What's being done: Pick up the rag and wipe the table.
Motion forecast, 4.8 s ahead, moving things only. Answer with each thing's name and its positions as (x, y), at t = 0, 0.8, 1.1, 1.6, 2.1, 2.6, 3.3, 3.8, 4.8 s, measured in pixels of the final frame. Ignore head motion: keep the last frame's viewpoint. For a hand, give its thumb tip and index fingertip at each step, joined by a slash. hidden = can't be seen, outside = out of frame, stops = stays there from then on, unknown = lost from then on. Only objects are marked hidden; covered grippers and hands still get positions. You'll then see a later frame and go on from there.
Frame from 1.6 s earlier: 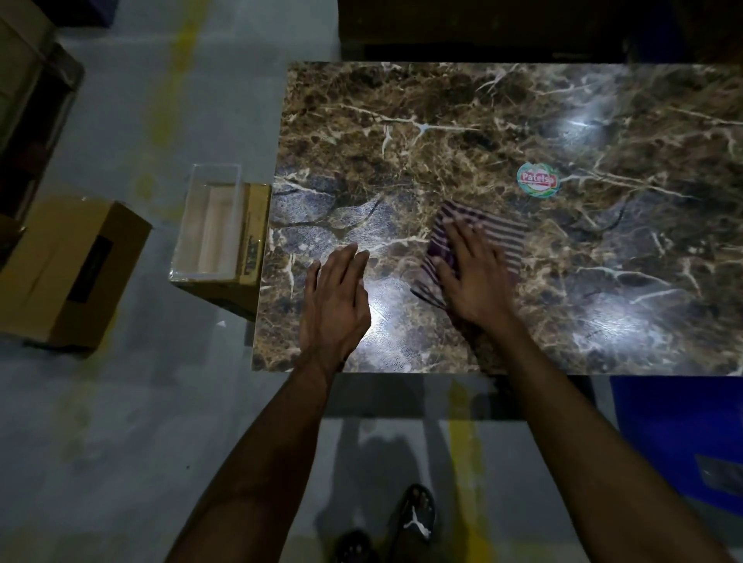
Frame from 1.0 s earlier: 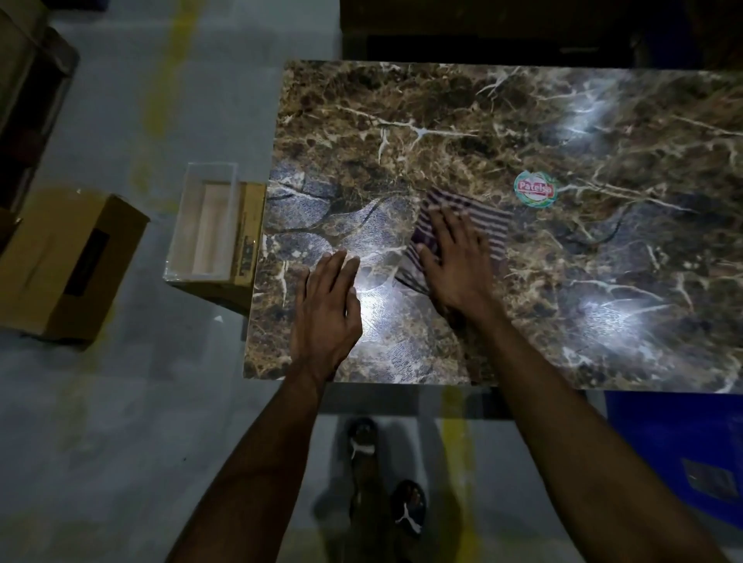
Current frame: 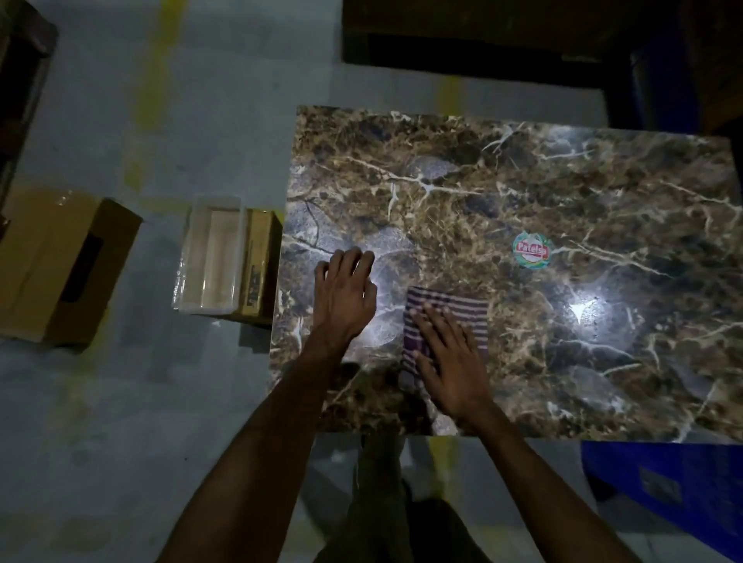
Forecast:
purple and white striped rag: (445, 337) (445, 263) (441, 312) (429, 297) (420, 286) (424, 267) (439, 297) (429, 273) (430, 238)
left hand: (365, 284)/(367, 263) (371, 266)/(371, 249) (369, 265)/(371, 244) (371, 260)/(371, 231) (370, 261)/(369, 231) (372, 260)/(371, 232) (374, 261)/(372, 231) (372, 259)/(367, 225) (375, 199)/(376, 179)
right hand: (421, 351)/(421, 313) (420, 265)/(429, 233) (418, 325)/(414, 290) (406, 310)/(405, 275) (395, 293)/(396, 259) (396, 274)/(401, 240) (413, 304)/(412, 268) (403, 280)/(402, 247) (404, 245)/(404, 216)

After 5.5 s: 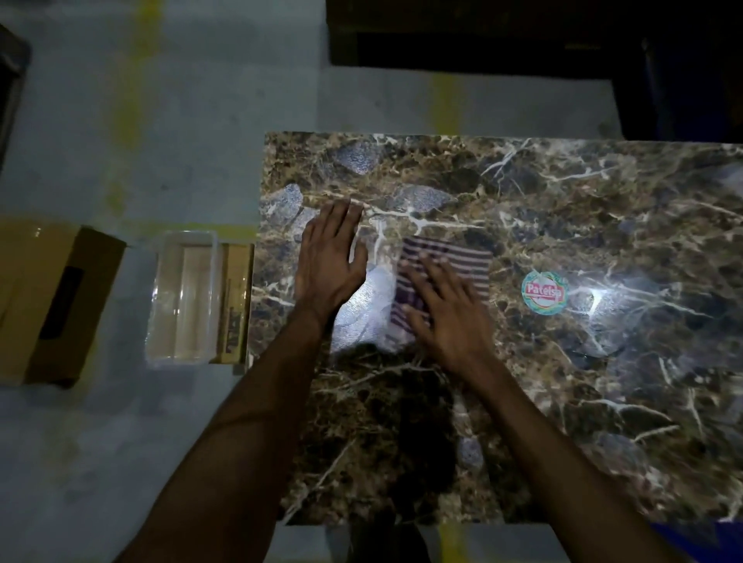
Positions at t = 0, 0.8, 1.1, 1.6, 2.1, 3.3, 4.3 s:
purple and white striped rag: (441, 294) (450, 228) (412, 268) (404, 236) (424, 193) (381, 159) (447, 158)
left hand: (359, 241)/(353, 205) (349, 234)/(345, 202) (349, 234)/(345, 202) (350, 234)/(346, 204) (347, 201)/(341, 189) (333, 198)/(324, 172) (356, 199)/(351, 168)
right hand: (408, 307)/(410, 264) (417, 232)/(427, 194) (381, 278)/(382, 236) (372, 247)/(374, 212) (392, 200)/(399, 166) (348, 167)/(348, 136) (418, 150)/(423, 123)

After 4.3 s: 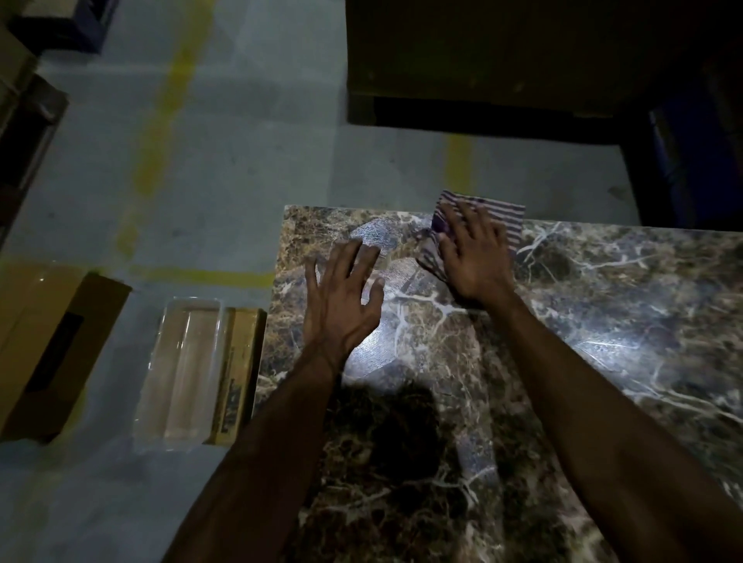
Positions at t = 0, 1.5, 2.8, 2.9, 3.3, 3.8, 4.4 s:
purple and white striped rag: (474, 241) (490, 303) (537, 332) (505, 333) (540, 361) (545, 399) (530, 366)
left hand: (376, 281)/(372, 249) (384, 292)/(383, 258) (410, 352)/(409, 316) (416, 353)/(415, 318) (426, 355)/(427, 321) stops
right hand: (443, 233)/(448, 204) (461, 312)/(457, 275) (502, 333)/(509, 296) (472, 338)/(475, 299) (503, 365)/(508, 323) (509, 406)/(513, 361) (493, 373)/(501, 331)

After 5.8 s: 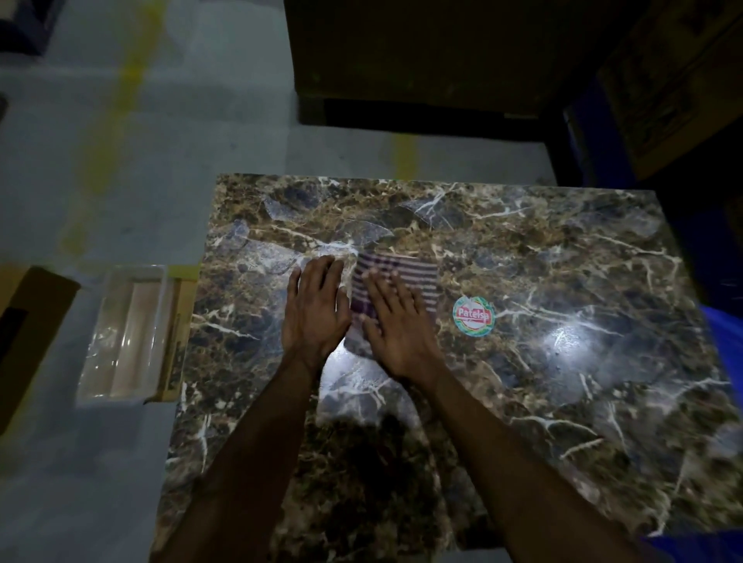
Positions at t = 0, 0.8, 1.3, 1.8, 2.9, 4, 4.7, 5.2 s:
purple and white striped rag: (395, 304) (456, 398) (464, 435) (454, 466) (488, 511) (539, 521) (541, 514) (529, 498)
left hand: (339, 289)/(336, 263) (352, 404)/(343, 368) (351, 405)/(343, 369) (351, 406)/(343, 369) (375, 423)/(380, 395) (444, 453)/(438, 419) (442, 452)/(441, 422) (420, 448)/(418, 417)
right hand: (368, 316)/(374, 278) (426, 412)/(429, 367) (438, 450)/(435, 403) (427, 480)/(425, 430) (459, 524)/(461, 473) (508, 531)/(508, 480) (509, 518)/(508, 468) (499, 506)/(495, 460)

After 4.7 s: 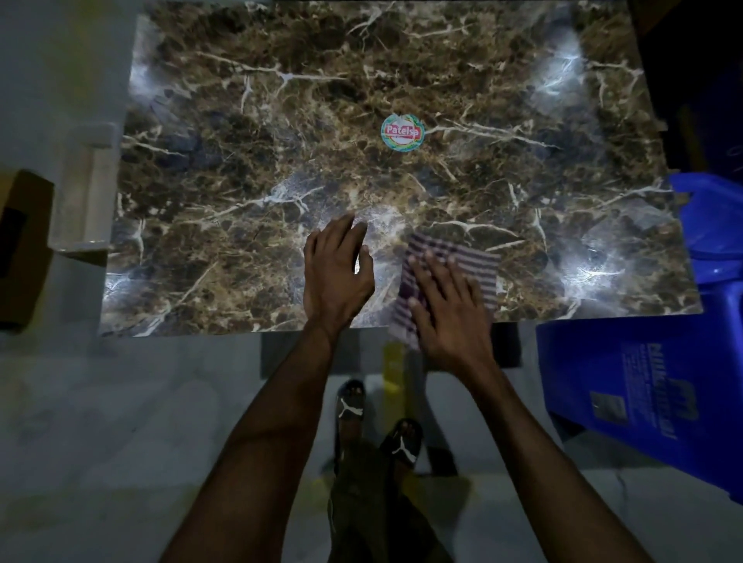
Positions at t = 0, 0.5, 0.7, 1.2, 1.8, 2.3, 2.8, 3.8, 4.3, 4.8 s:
purple and white striped rag: (446, 291) (436, 280) (411, 219) (429, 207) (409, 154) (406, 132) (410, 126) (419, 114) (424, 105) (427, 90)
left hand: (360, 249)/(360, 224) (338, 245)/(339, 222) (336, 245)/(339, 218) (342, 246)/(342, 218) (346, 137)/(344, 112) (336, 141)/(332, 107) (338, 138)/(332, 108) (338, 140)/(332, 105) (338, 138)/(332, 104) (334, 103)/(335, 85)
right hand: (416, 296)/(419, 257) (408, 289)/(408, 251) (381, 224)/(387, 191) (401, 214)/(407, 179) (382, 159)/(386, 126) (376, 137)/(380, 105) (380, 127)/(384, 96) (390, 115)/(392, 85) (396, 108)/(397, 80) (401, 93)/(400, 65)

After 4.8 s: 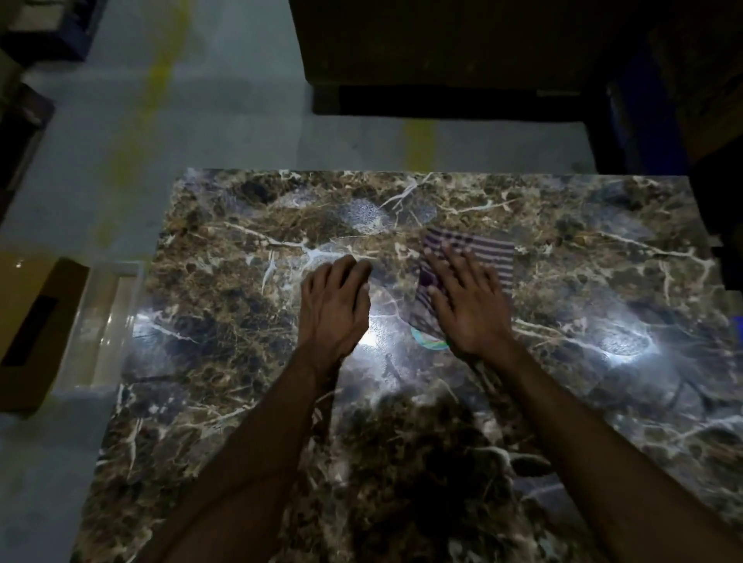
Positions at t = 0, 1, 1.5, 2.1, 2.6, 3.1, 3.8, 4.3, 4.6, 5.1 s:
purple and white striped rag: (464, 284) (450, 279) (440, 258) (448, 228) (447, 216) (445, 206) (447, 195) (492, 202) (497, 276) (484, 290)
left hand: (361, 288)/(364, 267) (367, 240)/(361, 227) (367, 235)/(363, 204) (366, 222)/(364, 204) (363, 219)/(361, 187) (362, 219)/(362, 189) (382, 234)/(381, 198) (385, 228)/(385, 202) (399, 254)/(394, 228) (408, 281)/(403, 252)
right hand: (435, 287)/(435, 251) (424, 284)/(419, 249) (415, 265)/(408, 231) (424, 231)/(423, 200) (422, 217)/(420, 187) (420, 210)/(419, 182) (418, 185)/(424, 163) (462, 199)/(466, 174) (469, 287)/(460, 254) (458, 301)/(449, 265)

